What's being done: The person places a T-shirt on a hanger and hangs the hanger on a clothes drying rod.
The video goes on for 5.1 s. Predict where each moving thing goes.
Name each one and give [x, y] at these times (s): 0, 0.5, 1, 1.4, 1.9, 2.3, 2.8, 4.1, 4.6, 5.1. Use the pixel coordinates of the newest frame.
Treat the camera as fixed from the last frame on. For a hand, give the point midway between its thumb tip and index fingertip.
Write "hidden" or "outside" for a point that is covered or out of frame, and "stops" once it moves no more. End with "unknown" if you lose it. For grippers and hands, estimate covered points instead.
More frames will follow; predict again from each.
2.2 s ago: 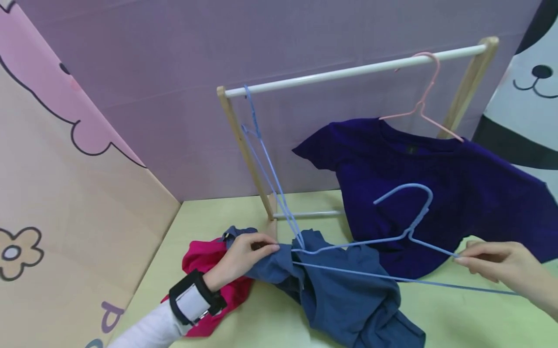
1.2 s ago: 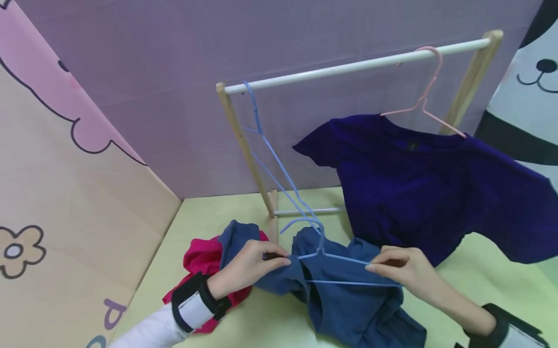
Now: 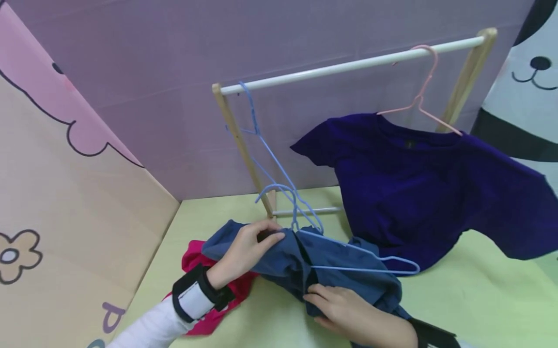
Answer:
slate blue T-shirt: [324, 274] [321, 278] [322, 277] [324, 273] [323, 274] [323, 275] [328, 275] [381, 274] [396, 239] [394, 201]
light blue wire hanger: [296, 226] [289, 228] [273, 224] [275, 229] [286, 237] [294, 236] [309, 238] [394, 215] [405, 151] [410, 96]
left hand: [285, 233] [280, 233] [267, 232] [269, 237] [279, 243] [288, 243] [302, 245] [300, 259] [289, 267] [282, 269]
right hand: [309, 310] [336, 313] [384, 291] [397, 274] [374, 258] [364, 257] [369, 262] [458, 257] [472, 197] [480, 135]

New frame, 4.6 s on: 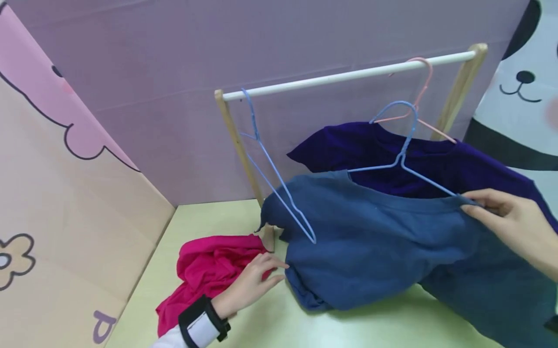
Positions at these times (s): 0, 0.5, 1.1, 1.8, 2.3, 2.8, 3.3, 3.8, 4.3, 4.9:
slate blue T-shirt: [392, 244] [390, 206] [388, 208] [386, 210] [393, 209] stops
light blue wire hanger: [401, 158] [405, 105] [388, 113] [384, 120] stops
magenta T-shirt: [214, 274] [214, 274] [214, 274] [214, 274] [217, 283] [221, 284] [224, 283] [240, 261] [279, 260] [298, 283]
left hand: [288, 271] [281, 273] [274, 279] [233, 253] [219, 251] [225, 261] [233, 239] [233, 209] [254, 188] [296, 207]
right hand: [464, 201] [471, 143] [447, 145] [441, 149] [419, 201] unknown

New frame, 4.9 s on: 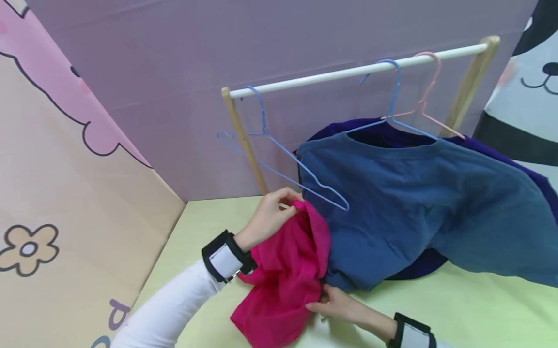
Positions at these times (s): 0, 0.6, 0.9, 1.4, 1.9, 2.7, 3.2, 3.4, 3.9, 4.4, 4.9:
magenta T-shirt: [286, 271] [291, 276] [298, 271] [293, 260] [285, 266] [286, 271] [304, 260] [308, 264] [309, 264] [309, 270] [305, 271]
left hand: [300, 203] [284, 239] [294, 276] [283, 270] [277, 245] [280, 249] [280, 244] [280, 248] [282, 239] [284, 241] [284, 245]
right hand: [313, 298] [313, 280] [313, 252] [313, 224] [306, 248] [347, 234] [374, 234] [374, 236] [353, 207] [291, 185] [295, 175]

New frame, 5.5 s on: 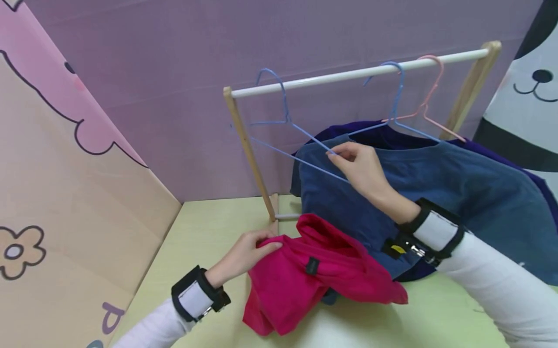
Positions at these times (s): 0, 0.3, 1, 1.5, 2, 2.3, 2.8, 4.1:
light blue wire hanger: [289, 120] [331, 124] [414, 180] [409, 209] [370, 225] [347, 221] [295, 239] [269, 222]
magenta T-shirt: [310, 273] [309, 272] [307, 270] [308, 271] [309, 275] [309, 275] [307, 280] [292, 271]
left hand: [282, 245] [278, 242] [273, 239] [276, 249] [280, 259] [282, 259] [298, 255] [271, 230]
right hand: [331, 154] [374, 161] [474, 206] [470, 228] [428, 241] [400, 242] unknown

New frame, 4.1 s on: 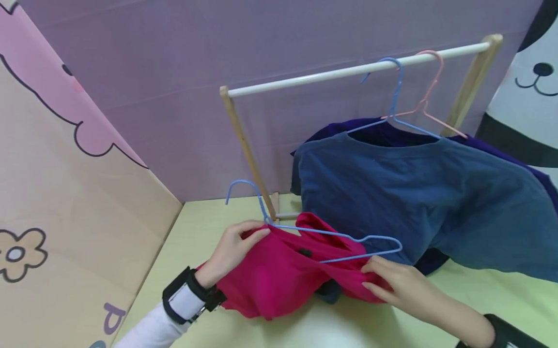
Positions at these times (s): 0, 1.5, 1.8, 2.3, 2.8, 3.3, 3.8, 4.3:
light blue wire hanger: [268, 221] [287, 239] [285, 232] [300, 228] [344, 209] [367, 159] [361, 104] [348, 121]
magenta T-shirt: [292, 271] [299, 274] [299, 273] [309, 276] [354, 280] [380, 247] [372, 200] [362, 208]
left hand: [271, 229] [288, 245] [286, 241] [294, 238] [288, 227] [267, 230] [271, 248] [272, 255]
right hand: [363, 281] [366, 261] [372, 275] [379, 270] [431, 261] [458, 212] [436, 155] [414, 163]

